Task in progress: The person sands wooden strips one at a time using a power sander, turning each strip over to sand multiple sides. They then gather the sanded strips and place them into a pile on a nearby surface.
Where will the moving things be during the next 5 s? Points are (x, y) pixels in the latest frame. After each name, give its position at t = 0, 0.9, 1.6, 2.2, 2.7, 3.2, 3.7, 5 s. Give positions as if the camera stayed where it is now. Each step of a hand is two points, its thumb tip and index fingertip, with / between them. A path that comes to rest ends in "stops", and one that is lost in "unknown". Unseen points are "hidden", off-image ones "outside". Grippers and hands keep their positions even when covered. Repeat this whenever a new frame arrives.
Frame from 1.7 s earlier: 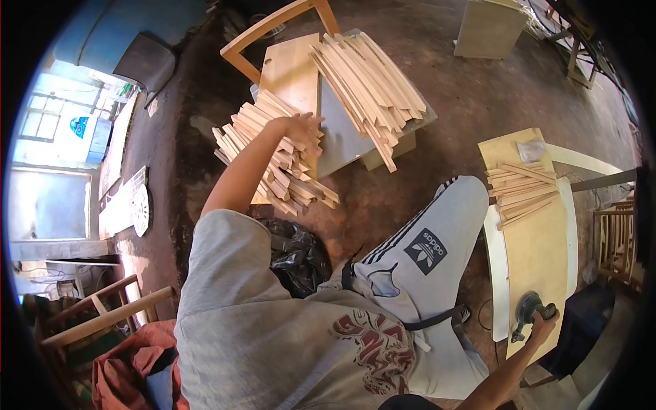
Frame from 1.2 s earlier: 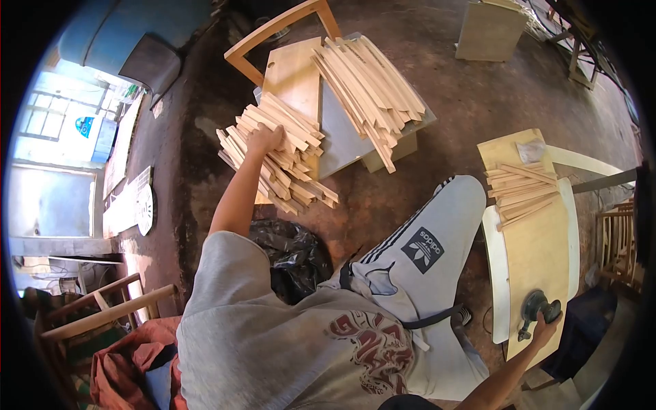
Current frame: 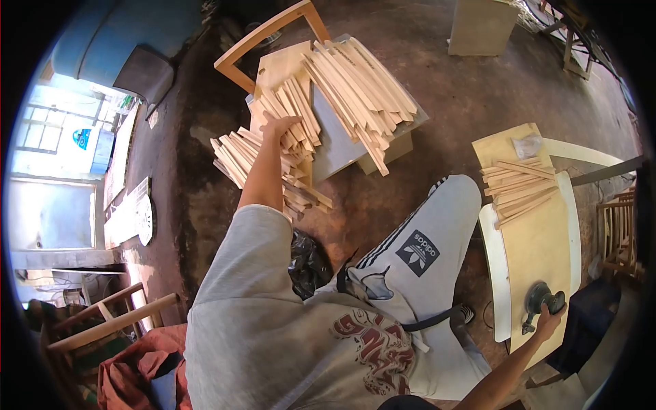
dark green power sander: (541, 300) (542, 301) (545, 308) (544, 327) (541, 318) (538, 324) stops
handful of wooden strips: hidden (289, 125) (404, 106) (537, 280) (532, 279) stops
handful of wooden strips: (288, 113) (304, 119) stops
left hand: (301, 119)/(262, 113) (298, 121)/(269, 106) (410, 125)/(412, 80) (528, 296)/(549, 266) (497, 227)/(506, 210) (317, 112)/(315, 107) (504, 206)/(505, 192) (504, 203)/(507, 197)
right hand: (546, 306)/(566, 302) (546, 307)/(567, 304) (546, 314)/(566, 314) (543, 331)/(560, 334) (542, 323)/(560, 328) (541, 329)/(558, 333) stops

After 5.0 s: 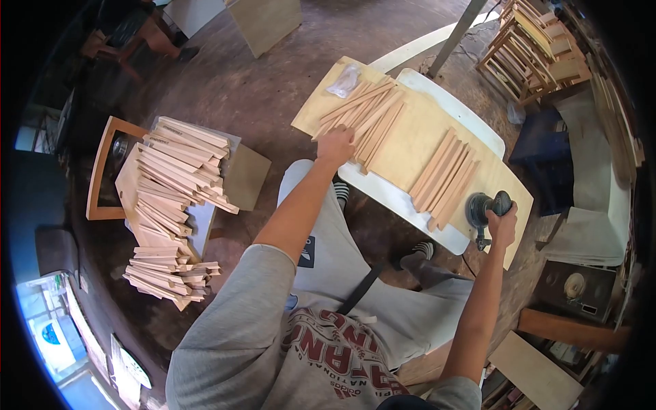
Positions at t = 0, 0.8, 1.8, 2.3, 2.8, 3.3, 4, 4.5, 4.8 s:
dark green power sander: (485, 209) (485, 208) (485, 208) (488, 209) (494, 212) (501, 214) (490, 211) (490, 204) (489, 203)
handful of wooden strips: (162, 218) (162, 218) (159, 208) (165, 193) (433, 156) (418, 143) (405, 149) stops
left hand: (351, 148)/(350, 140) (287, 129)/(279, 128) (177, 212)/(146, 210) (179, 192)/(161, 181) (431, 181)/(429, 136) (421, 171)/(416, 130) (182, 183)/(170, 182) (177, 199)/(161, 203) (181, 198)/(161, 196)
right hand: (490, 213)/(514, 201) (492, 208)/(515, 198) (492, 209)/(514, 199) (490, 210)/(515, 201) (497, 217)/(518, 207) (502, 218)/(522, 209) (497, 211)/(518, 201) (499, 220)/(503, 212) (498, 217)/(502, 209)

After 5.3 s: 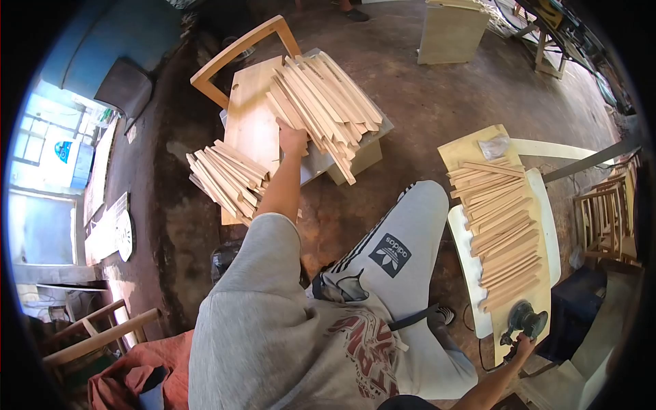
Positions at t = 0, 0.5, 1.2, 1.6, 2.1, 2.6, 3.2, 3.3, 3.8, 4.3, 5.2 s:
dark green power sander: (526, 319) (526, 320) (526, 318) (529, 313) stops
large bundle of pale wooden strips: (488, 186) (488, 186) (488, 186) (488, 186) (490, 184) (489, 185) (495, 185) (497, 186) (494, 192) (494, 196) (337, 138)
handful of wooden strips: (286, 116) (349, 82) (516, 254) (509, 248) stops
left hand: (300, 132)/(274, 119) (358, 126)/(345, 90) (504, 278)/(520, 253) (491, 229)/(496, 217) (498, 225)/(501, 214) (497, 206)/(495, 205) (494, 197)/(493, 194) (496, 192)/(495, 185) (499, 189)/(483, 181) (502, 194)/(487, 185) (343, 143)/(337, 132)
right hand: (523, 334)/(528, 332) (523, 334)/(528, 332) (523, 334)/(529, 333) (527, 326)/(546, 326) (530, 322)/(551, 318) (528, 325)/(547, 323) (506, 226)/(517, 225) (497, 203)/(504, 215) (491, 195)/(489, 201) (497, 200)/(492, 199) (341, 157)/(349, 130)

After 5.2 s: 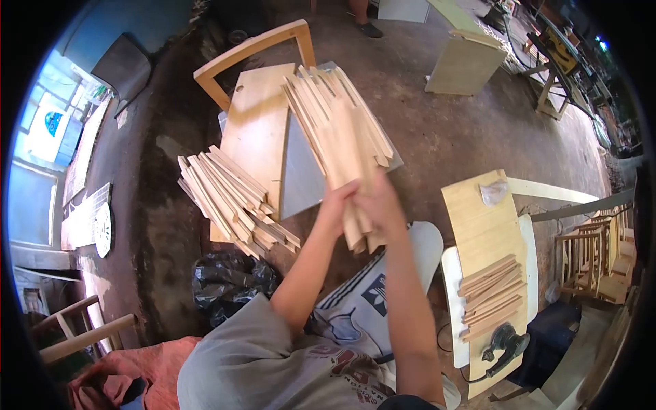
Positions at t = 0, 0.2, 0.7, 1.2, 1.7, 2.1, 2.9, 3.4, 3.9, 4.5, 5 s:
dark green power sander: (507, 341) (507, 341) (507, 341) (508, 339) (502, 346) (503, 347) (501, 347) (501, 347) (497, 349) stops
large bundle of pale wooden strips: (352, 174) (301, 186) (292, 144) (301, 142) stops
handful of wooden strips: (494, 306) (494, 306) (494, 306) (494, 306) (492, 312) (493, 295) (496, 277) stops
handful of wooden strips: (487, 276) (487, 276) (487, 276) (487, 276) (487, 276) (491, 260) (492, 242) stops
handful of wooden strips: (491, 289) (491, 289) (491, 289) (491, 289) (491, 289) (494, 273) (498, 257) stops
single wooden strip: hidden hidden hidden hidden hidden hidden (506, 304) (477, 318) (479, 319) (484, 320) (511, 341)
left hand: (359, 183)/(351, 167) (304, 191)/(295, 179) (295, 140)/(270, 134) (355, 129)/(350, 117) (483, 339)/(490, 335) (490, 319)/(496, 315) (494, 309)/(492, 300) (469, 322)/(465, 322) (466, 320)/(468, 319) (468, 315)/(477, 311) (492, 366)/(491, 359)
right hand: (354, 196)/(365, 167) (302, 203)/(309, 177) (378, 188)/(381, 164) (508, 345)/(525, 347) (506, 358)/(524, 355) (505, 360)/(522, 360) (499, 369)/(517, 364) (501, 368)/(513, 365) (499, 368)/(511, 364) (501, 365)/(508, 361) (490, 373)/(506, 365)

